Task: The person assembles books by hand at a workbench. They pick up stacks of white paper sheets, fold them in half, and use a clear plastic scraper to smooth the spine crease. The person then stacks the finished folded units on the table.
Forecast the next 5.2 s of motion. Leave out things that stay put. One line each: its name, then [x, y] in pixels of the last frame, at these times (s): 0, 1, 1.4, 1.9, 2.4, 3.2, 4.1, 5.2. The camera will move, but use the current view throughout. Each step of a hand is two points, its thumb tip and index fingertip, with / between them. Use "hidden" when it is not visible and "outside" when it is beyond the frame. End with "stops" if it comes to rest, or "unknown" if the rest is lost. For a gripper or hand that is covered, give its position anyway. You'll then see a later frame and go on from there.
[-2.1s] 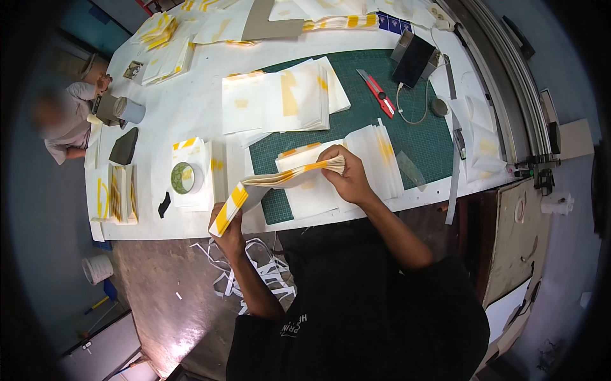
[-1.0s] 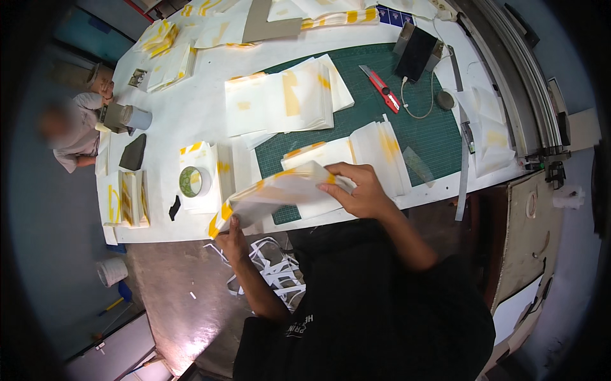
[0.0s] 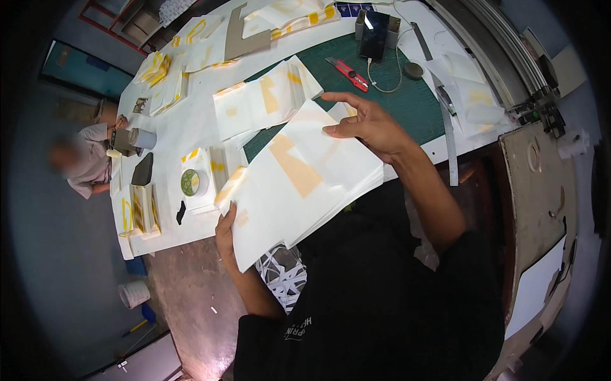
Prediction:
stack of white and yellow paper sheets: [296, 181] [304, 190] [284, 181] [404, 72] [399, 85] [396, 96] [398, 93] [400, 90]
left hand: [231, 204]/[243, 194] [244, 210]/[242, 198] [241, 208]/[232, 198] [347, 74]/[344, 69] [354, 79]/[351, 72] [408, 94]/[402, 52] [423, 98]/[416, 88] [419, 102]/[413, 94]
right hand: [327, 131]/[323, 104] [341, 155]/[340, 133] [342, 164]/[346, 159] [460, 103]/[463, 105] [431, 110]/[437, 105] [428, 115]/[432, 107] [432, 116]/[446, 103] [439, 112]/[442, 103]

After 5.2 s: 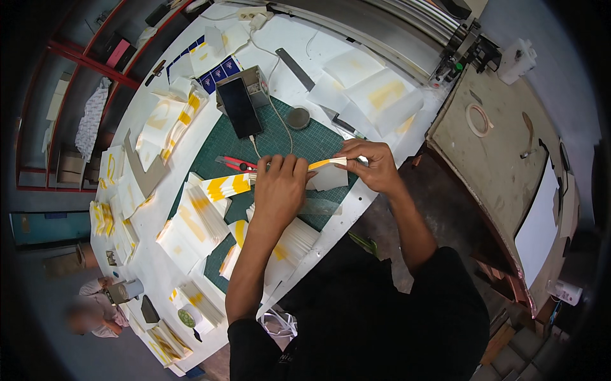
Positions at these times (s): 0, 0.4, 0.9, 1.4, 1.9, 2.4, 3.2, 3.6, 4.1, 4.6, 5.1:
stack of white and yellow paper sheets: [284, 175] [285, 176] [281, 176] [287, 176] [288, 180] [296, 162] [196, 340] [237, 340] [245, 343] [367, 213] [410, 185]
left hand: [311, 173]/[300, 169] [311, 173]/[301, 170] [311, 173]/[301, 171] [295, 178]/[286, 170] [288, 180]/[281, 177] [264, 182]/[254, 171] [192, 297]/[207, 289] [230, 330]/[228, 314] [242, 353]/[238, 342] [223, 252]/[200, 247] [233, 225]/[208, 219]
right hand: [339, 167]/[337, 156] [341, 165]/[338, 155] [338, 173]/[339, 163] [327, 176]/[326, 165] [330, 176]/[328, 165] [340, 170]/[343, 146] [243, 367]/[229, 378] [259, 354]/[254, 344] [251, 339]/[250, 332] [421, 208]/[398, 185] [448, 189]/[436, 173]

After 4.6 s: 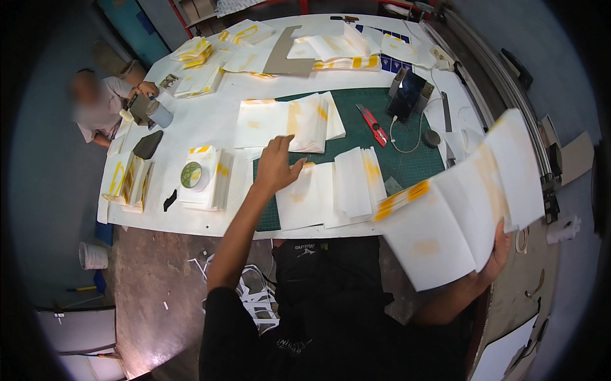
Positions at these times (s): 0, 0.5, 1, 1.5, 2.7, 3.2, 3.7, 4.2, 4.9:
stack of white and yellow paper sheets: [463, 210] [468, 234] [459, 230] [463, 209] [297, 123] hidden hidden hidden hidden
stack of white and yellow paper sheets: [282, 124] [286, 123] [285, 123] [279, 121] [233, 85] [289, 117] stops
left hand: [301, 159]/[289, 137] [321, 154]/[304, 132] [320, 144]/[302, 113] [285, 130]/[280, 123] [230, 86]/[217, 78] [333, 131]/[319, 125] [347, 194]/[347, 178] [358, 206]/[361, 179] [351, 205]/[351, 178]
right hand: [499, 223]/[492, 203] [491, 252]/[488, 239] [486, 247]/[484, 232] [488, 228]/[485, 213] [315, 126]/[323, 131] [397, 207]/[404, 198] [370, 198]/[381, 183] [382, 201]/[388, 194] [370, 208]/[384, 201]

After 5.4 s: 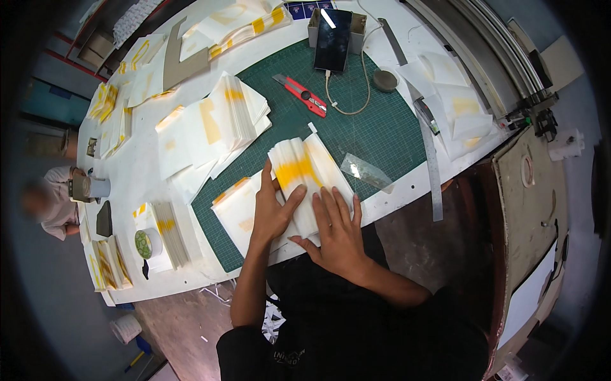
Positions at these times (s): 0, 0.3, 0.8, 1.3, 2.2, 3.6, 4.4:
left hand: [302, 187]/[270, 157] [301, 190]/[260, 157] [296, 196]/[255, 162] stops
right hand: [297, 239]/[317, 198] [326, 219]/[343, 192] [333, 187]/[348, 185] [344, 187]/[348, 167] [342, 181]/[333, 161] [335, 173]/[349, 165] [317, 144]/[325, 134]

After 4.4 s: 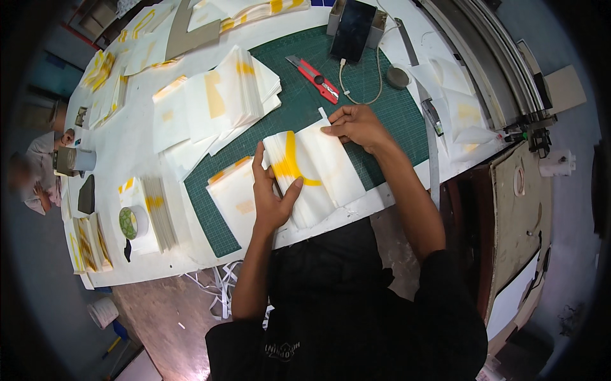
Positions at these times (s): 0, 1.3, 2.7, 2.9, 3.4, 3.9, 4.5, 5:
clear plastic scraper: [373, 148] [373, 148] [367, 137] [348, 168] [328, 127] [367, 207] [351, 113] [351, 113]
right hand: [324, 130]/[331, 122] [343, 169]/[353, 167] [373, 152]/[376, 141] [359, 176]/[351, 162] [349, 129]/[342, 122] [387, 206]/[380, 200] [350, 138]/[352, 126] [335, 155]/[340, 155]

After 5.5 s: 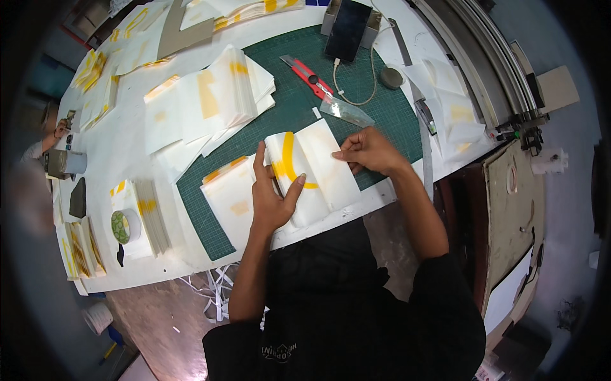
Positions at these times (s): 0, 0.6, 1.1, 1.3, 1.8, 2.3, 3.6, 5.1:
clear plastic scraper: [347, 112] [347, 112] [344, 109] [341, 133] [326, 111] [362, 209] [373, 145] [373, 145]
right hand: [331, 150]/[340, 154] [350, 193]/[359, 194] [352, 116]/[363, 107] [352, 147]/[350, 133] [340, 117]/[336, 110] [382, 206]/[374, 202] [322, 175]/[327, 155] [343, 173]/[352, 177]

